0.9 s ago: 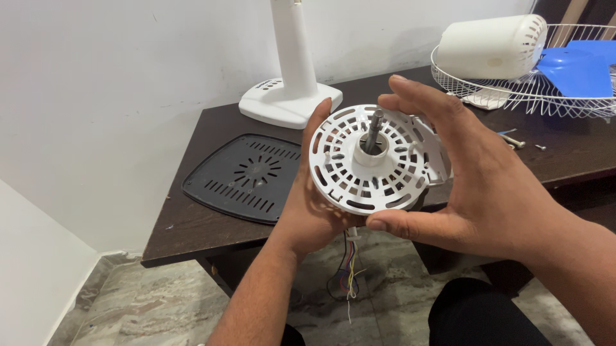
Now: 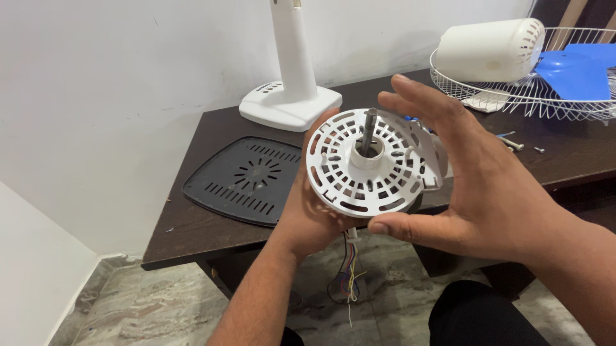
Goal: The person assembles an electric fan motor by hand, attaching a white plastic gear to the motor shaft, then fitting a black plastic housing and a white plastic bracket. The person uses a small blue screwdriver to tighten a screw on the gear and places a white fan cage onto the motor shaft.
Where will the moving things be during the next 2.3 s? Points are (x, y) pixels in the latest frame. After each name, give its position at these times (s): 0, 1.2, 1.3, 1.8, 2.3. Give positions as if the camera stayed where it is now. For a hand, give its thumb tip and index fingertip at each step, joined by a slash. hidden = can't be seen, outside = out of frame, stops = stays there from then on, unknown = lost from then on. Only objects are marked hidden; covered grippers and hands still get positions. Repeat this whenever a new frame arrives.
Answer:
white slotted round motor cover: (367, 163) (372, 156) (375, 152) (366, 162) (362, 158)
left hand: (392, 226)/(335, 110) (393, 201)/(326, 119) (395, 209)/(330, 119) (388, 209)/(326, 135) (385, 200)/(324, 136)
right hand: (377, 234)/(401, 84) (394, 211)/(393, 117) (395, 211)/(394, 126) (389, 223)/(384, 149) (384, 215)/(380, 137)

